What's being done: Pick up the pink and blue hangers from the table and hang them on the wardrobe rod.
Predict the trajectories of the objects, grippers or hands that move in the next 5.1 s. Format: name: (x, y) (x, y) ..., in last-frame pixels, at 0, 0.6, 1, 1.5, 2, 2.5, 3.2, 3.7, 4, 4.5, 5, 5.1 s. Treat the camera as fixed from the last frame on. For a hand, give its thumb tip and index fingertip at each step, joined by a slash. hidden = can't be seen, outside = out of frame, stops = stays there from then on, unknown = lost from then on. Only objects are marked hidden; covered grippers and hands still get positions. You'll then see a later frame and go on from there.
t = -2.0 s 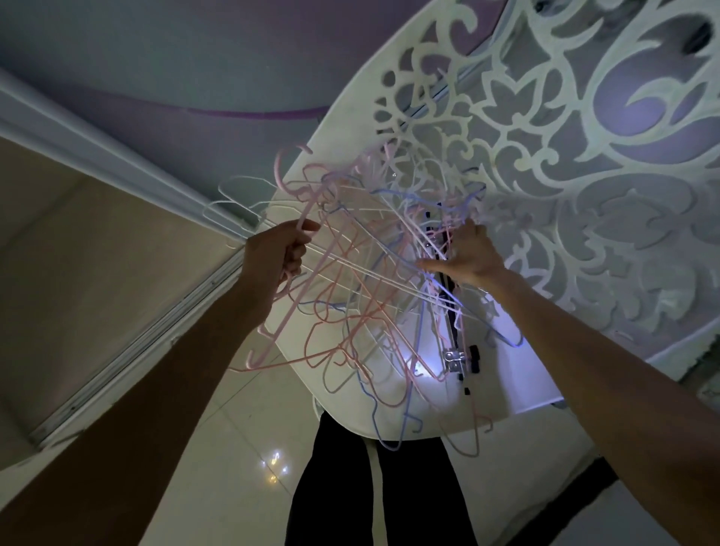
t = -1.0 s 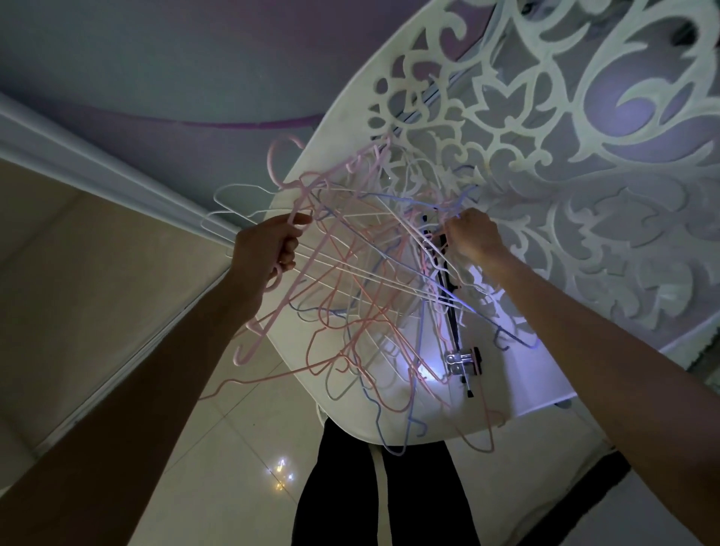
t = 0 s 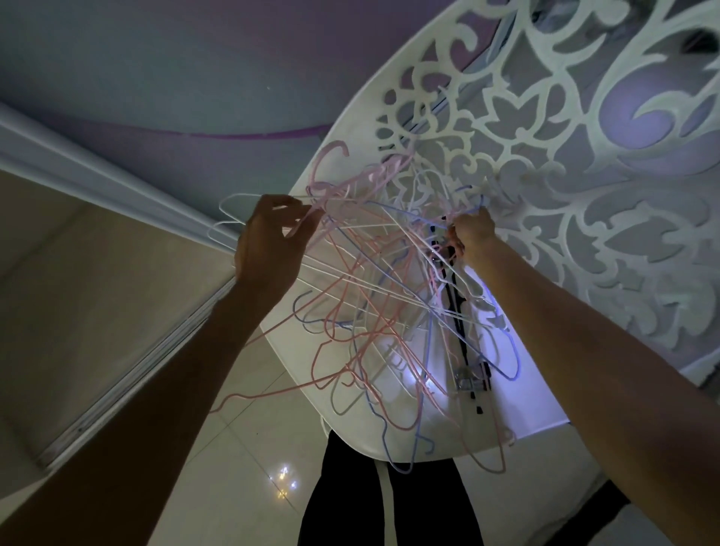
pink plastic hanger: (319, 234) (321, 228) (324, 216) (317, 216) (330, 215) (299, 221) (138, 355) outside hidden hidden hidden hidden
blue wire hanger: (433, 261) (427, 257) (427, 256) (424, 250) (433, 290) (439, 290) (364, 376) (156, 514) outside hidden hidden hidden
left hand: (316, 206)/(308, 205) (320, 201)/(323, 190) (317, 192)/(326, 190) (305, 202)/(313, 206) (320, 200)/(329, 206) (284, 203)/(294, 205) (113, 303)/(125, 324) outside unknown
right hand: (460, 223)/(470, 207) (454, 221)/(457, 210) (460, 221)/(466, 210) (462, 221)/(460, 218) (460, 249)/(457, 248) (469, 233)/(459, 235) (370, 303)/(350, 292) outside outside unknown

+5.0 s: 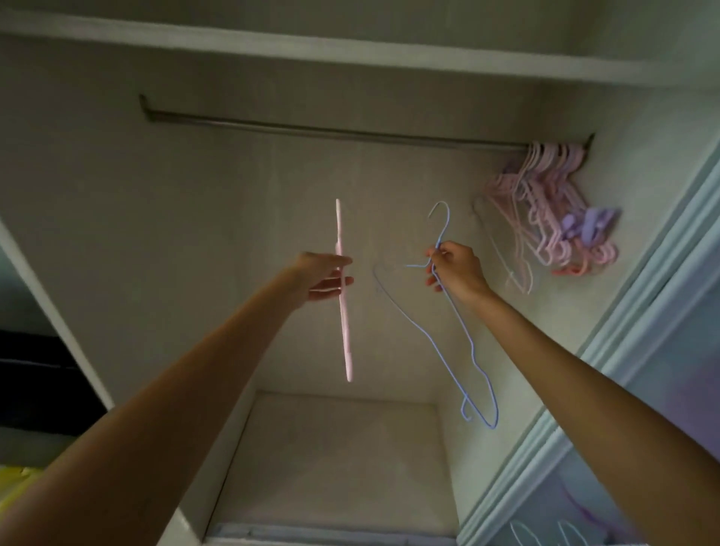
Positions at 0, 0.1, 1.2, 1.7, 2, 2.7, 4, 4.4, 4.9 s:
pink plastic hanger: (343, 293) (357, 272) (390, 229) (396, 232) (400, 233) (463, 235) (511, 232) (507, 231) (521, 229)
blue wire hanger: (441, 315) (449, 291) (478, 241) (475, 237) (494, 242) (505, 256) stops
left hand: (354, 263)/(351, 264) (372, 238)/(368, 242) (403, 175)/(400, 180) (411, 180)/(409, 181) (417, 180)/(413, 184) (467, 177)/(455, 189) (423, 181)/(425, 129) (423, 188)/(423, 132) (421, 249)/(421, 232)
right hand: (433, 250)/(425, 255) (446, 226)/(438, 231) (477, 166)/(491, 161) (493, 166)/(493, 144) (519, 173)/(523, 140) (457, 197)/(453, 206) (504, 174)/(514, 146) (512, 175)/(525, 145) (474, 256)/(473, 235)

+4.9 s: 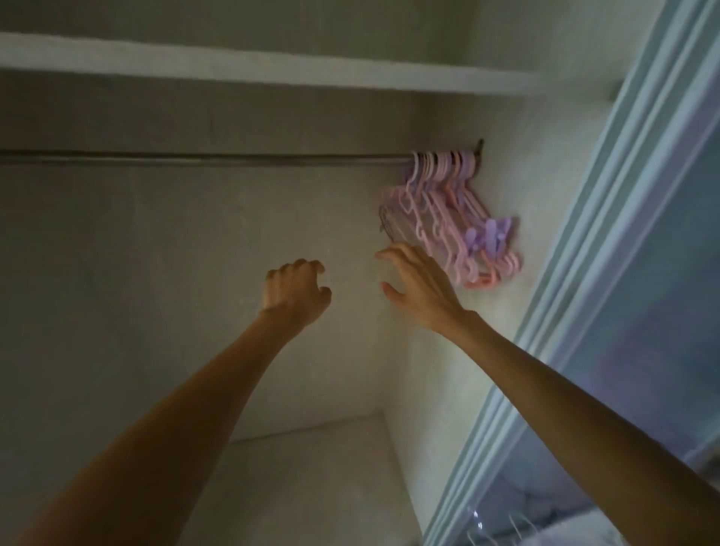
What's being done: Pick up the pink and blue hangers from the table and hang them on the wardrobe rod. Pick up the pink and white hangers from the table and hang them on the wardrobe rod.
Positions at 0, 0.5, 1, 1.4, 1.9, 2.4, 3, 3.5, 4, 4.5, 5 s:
left hand: (324, 282)/(322, 259) (361, 524)/(370, 514) outside outside outside (541, 532)/(521, 497) outside outside outside outside outside
right hand: (383, 280)/(379, 256) (416, 534)/(412, 533) outside outside outside outside outside outside outside outside outside

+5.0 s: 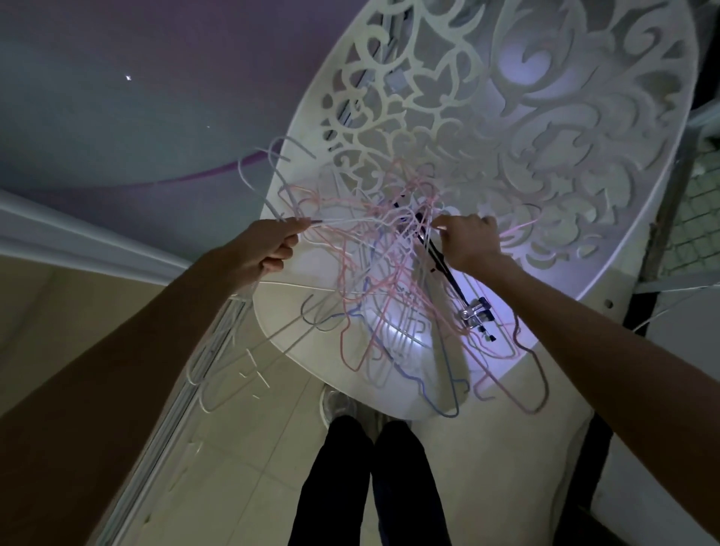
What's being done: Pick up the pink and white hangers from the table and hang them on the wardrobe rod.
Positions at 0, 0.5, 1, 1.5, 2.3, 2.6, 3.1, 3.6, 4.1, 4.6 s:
white wire hanger: (292, 276) (305, 343) (327, 352) (330, 334) (338, 344) (325, 331) (343, 329) (347, 310) (329, 325) (324, 320)
white wire hanger: (309, 287) (324, 353) (359, 356) (367, 344) (440, 313) (514, 252) (518, 246) (506, 272) (413, 275) (413, 275)
salmon wire hanger: (467, 304) (446, 304) hidden hidden hidden hidden hidden hidden hidden hidden
left hand: (309, 221)/(312, 226) (304, 282)/(317, 270) (343, 318)/(344, 295) (311, 288)/(319, 286) (345, 313)/(339, 298) (310, 275)/(319, 273) (327, 295)/(347, 299) (360, 259)/(356, 276) (309, 281)/(326, 283) (305, 289)/(297, 270)
right hand: (444, 234)/(433, 220) (472, 262)/(516, 228) (468, 294)/(468, 299) (465, 271)/(473, 280) (440, 278)/(422, 289) (511, 252)/(492, 260) (520, 228)/(496, 232) (518, 248)/(490, 251) (439, 310)/(437, 262) (420, 291)/(434, 272)

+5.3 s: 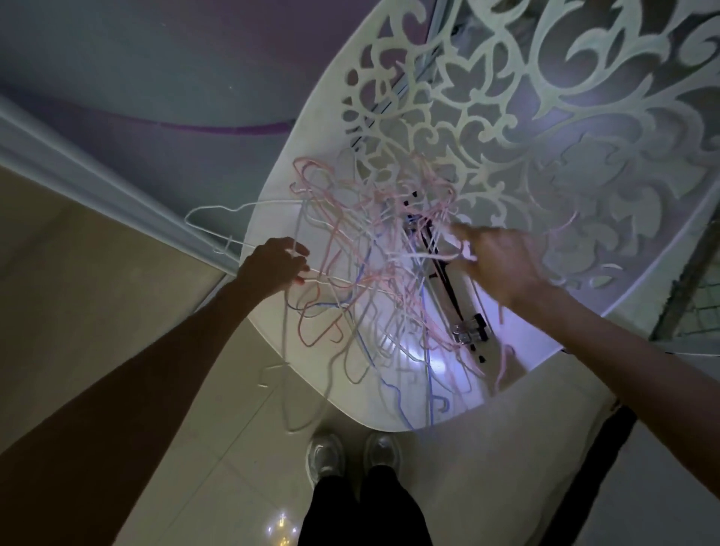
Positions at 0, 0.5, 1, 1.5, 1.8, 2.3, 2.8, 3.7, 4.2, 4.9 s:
white wire hanger: (313, 298) (303, 304) (278, 319) (273, 269) (220, 290) (190, 348) (217, 348) (241, 266) (247, 247) (326, 254)
white wire hanger: hidden hidden hidden hidden hidden hidden hidden (411, 308) (486, 233) (438, 237)
pink wire hanger: (472, 265) (492, 272) (474, 270) (448, 287) (448, 287) (449, 311) (459, 305) (441, 298) (476, 258) (464, 255)
left hand: (306, 253)/(310, 255) (292, 239)/(302, 237) (268, 250)/(275, 234) (262, 210)/(278, 194) (188, 231)/(201, 200) (181, 298)/(195, 261) (205, 303)/(222, 272) (258, 222)/(257, 234) (262, 202)/(265, 217) (330, 244)/(329, 269)
right hand: (456, 244)/(456, 225) (488, 262)/(482, 266) (459, 252)/(453, 238) (418, 252)/(413, 246) (396, 349)/(441, 296) (470, 273)/(463, 283) (474, 272)/(466, 275) (392, 283)/(391, 275) (448, 260)/(426, 256) (423, 284)/(412, 289)

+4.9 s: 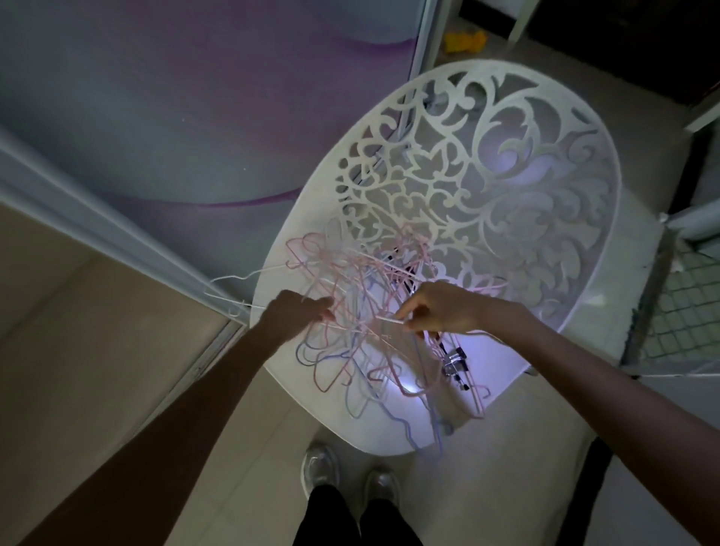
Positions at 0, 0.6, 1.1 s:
white wire hanger: (328, 302) (339, 322) (236, 314)
white wire hanger: (411, 287) (391, 287) (335, 270)
pink wire hanger: (433, 298) (415, 292) (323, 280)
left hand: (331, 294)/(331, 313) (355, 306)/(344, 335) (290, 294)/(292, 297)
right hand: (404, 321)/(396, 326) (482, 289)/(476, 295) (438, 320)/(426, 318)

